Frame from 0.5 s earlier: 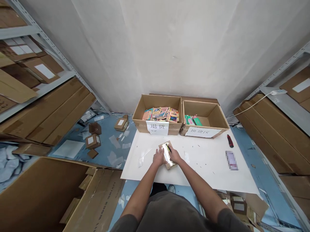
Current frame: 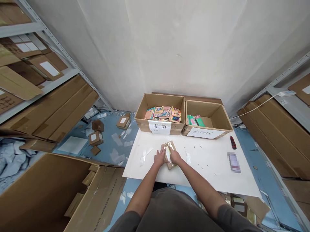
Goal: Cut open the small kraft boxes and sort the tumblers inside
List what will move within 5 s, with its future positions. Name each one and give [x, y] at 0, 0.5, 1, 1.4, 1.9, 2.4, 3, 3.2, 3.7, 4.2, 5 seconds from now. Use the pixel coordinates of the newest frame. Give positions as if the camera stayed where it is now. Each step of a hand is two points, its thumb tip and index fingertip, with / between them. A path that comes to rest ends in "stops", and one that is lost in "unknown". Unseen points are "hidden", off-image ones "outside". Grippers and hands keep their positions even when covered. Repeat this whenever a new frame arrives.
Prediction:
small kraft cardboard box: [169, 155] [170, 154] [172, 155] [172, 155] [171, 155] [167, 161] stops
yellow and black utility knife: [171, 150] [174, 158] [179, 170] [185, 161] [183, 163] [181, 161] [180, 172] [180, 173] [178, 174] [178, 178] [182, 175]
left hand: [171, 163]/[166, 148] [169, 163]/[166, 148] [169, 163]/[168, 148] [171, 166]/[176, 158] [172, 168]/[176, 164] [169, 172]/[173, 164] [170, 174]/[172, 161] [170, 174]/[172, 161] [170, 175]/[171, 162] [171, 174]/[173, 162] [172, 165]/[173, 154]
right hand: [170, 158]/[169, 146] [170, 168]/[171, 156] [177, 179]/[176, 166] [180, 165]/[187, 158] [176, 160]/[183, 159] [177, 161]/[181, 157] [180, 175]/[180, 177] [180, 175]/[180, 177] [178, 176]/[179, 177] [178, 179]/[178, 181] [181, 177]/[181, 175]

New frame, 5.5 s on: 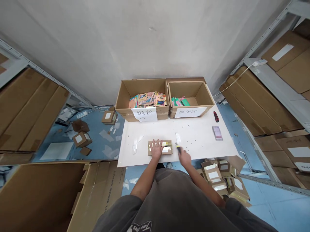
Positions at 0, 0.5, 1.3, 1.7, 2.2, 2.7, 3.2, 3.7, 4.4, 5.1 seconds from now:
small kraft cardboard box: [160, 148] [160, 147] [166, 145] [160, 149] [159, 146] stops
yellow and black utility knife: [179, 150] hidden hidden [171, 135] [176, 142] [174, 151] [174, 151] [176, 153] [172, 159] [172, 161]
left hand: [164, 148]/[163, 140] [163, 146]/[159, 140] [163, 154]/[167, 150] [166, 153]/[165, 145] [161, 153]/[164, 143] [161, 153]/[165, 142] [160, 154]/[164, 146] [160, 155]/[164, 144] [160, 155]/[164, 143] [161, 153]/[163, 142]

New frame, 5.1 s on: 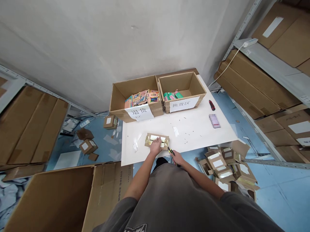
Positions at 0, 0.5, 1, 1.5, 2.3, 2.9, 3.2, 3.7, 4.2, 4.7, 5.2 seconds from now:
small kraft cardboard box: [157, 141] [157, 141] [157, 141] [157, 141] [157, 142] [157, 142] [158, 143] [157, 142] [157, 142] [156, 141] [143, 137]
yellow and black utility knife: [172, 153] [172, 152] [171, 150] [176, 148] [172, 141] [173, 147] [174, 146] [184, 145] [184, 137] stops
left hand: [161, 148]/[161, 137] [160, 148]/[162, 138] [160, 149]/[162, 144] [161, 150]/[163, 143] [161, 145]/[159, 134] [162, 142]/[160, 135] [162, 142]/[160, 136] [161, 140]/[159, 136] [161, 140]/[159, 135] [158, 138]/[155, 134] [136, 142]/[137, 139]
right hand: [170, 153]/[171, 155] [169, 152]/[171, 154] [170, 151]/[170, 152] [172, 147]/[174, 149] [166, 138]/[170, 139] [171, 148]/[173, 147] [173, 147]/[174, 145] [183, 144]/[183, 146] [186, 135]/[186, 134] [165, 141]/[169, 137] unknown

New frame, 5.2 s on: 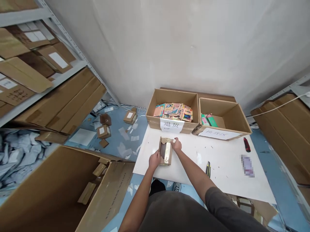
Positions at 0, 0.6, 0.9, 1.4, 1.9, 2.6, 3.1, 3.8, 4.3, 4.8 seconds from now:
small kraft cardboard box: [166, 151] [167, 153] [167, 153] [165, 154] [167, 152] [160, 151] [157, 151] [154, 148] stops
flat peach-colored illustrated packet: hidden hidden hidden hidden hidden hidden [154, 148] [183, 162] [183, 164] [185, 161]
translucent white wrapping sheet: [163, 150] [163, 150] [163, 150] [163, 150] [163, 150] [157, 149] [152, 148] [184, 160] [183, 161] [185, 158]
left hand: [158, 154]/[159, 151] [160, 155]/[161, 153] [161, 158]/[161, 153] [164, 169]/[162, 162] [163, 168]/[162, 166] [155, 164]/[153, 164] [152, 164]/[151, 164] [151, 161]/[153, 153] [179, 159]/[179, 155] [169, 155]/[167, 154]

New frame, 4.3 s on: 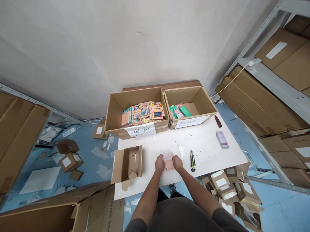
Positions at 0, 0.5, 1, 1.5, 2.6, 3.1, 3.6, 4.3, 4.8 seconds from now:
flat peach-colored illustrated packet: [169, 164] [170, 161] [170, 161] [169, 156] [181, 157] [177, 156] [184, 153] [173, 149] [137, 130]
left hand: [163, 161]/[163, 156] [152, 161]/[150, 161] [167, 164]/[167, 161] [165, 159]/[163, 156] [177, 165]/[170, 153] [178, 165]/[170, 149] [177, 163]/[170, 150] [168, 161]/[162, 145] [131, 141]/[130, 131]
right hand: [175, 161]/[172, 159] [181, 155]/[182, 154] [174, 165]/[174, 157] [174, 161]/[174, 157] [188, 163]/[184, 152] [185, 168]/[182, 152] [187, 165]/[184, 152] [181, 158]/[178, 146] [144, 135]/[145, 129]

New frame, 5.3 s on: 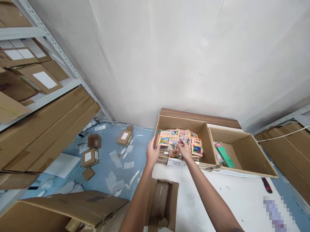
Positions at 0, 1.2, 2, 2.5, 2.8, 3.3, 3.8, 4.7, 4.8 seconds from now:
small kraft cardboard box: [162, 205] [162, 205] [162, 205] [164, 203] [163, 204] [163, 200] [171, 209] outside outside
translucent white wrapping sheet: hidden [208, 217] outside [161, 215] [158, 213] [159, 206] [172, 220] outside hidden
left hand: [161, 145]/[156, 137] [190, 224]/[189, 207] outside/[203, 229] [153, 229]/[159, 214] [148, 231]/[155, 223] [149, 228]/[153, 223] outside outside outside
right hand: [176, 143]/[178, 138] outside/[213, 219] [205, 220]/[203, 211] [155, 207]/[156, 206] [166, 215]/[166, 209] [168, 231]/[169, 211] outside/[178, 230] outside outside

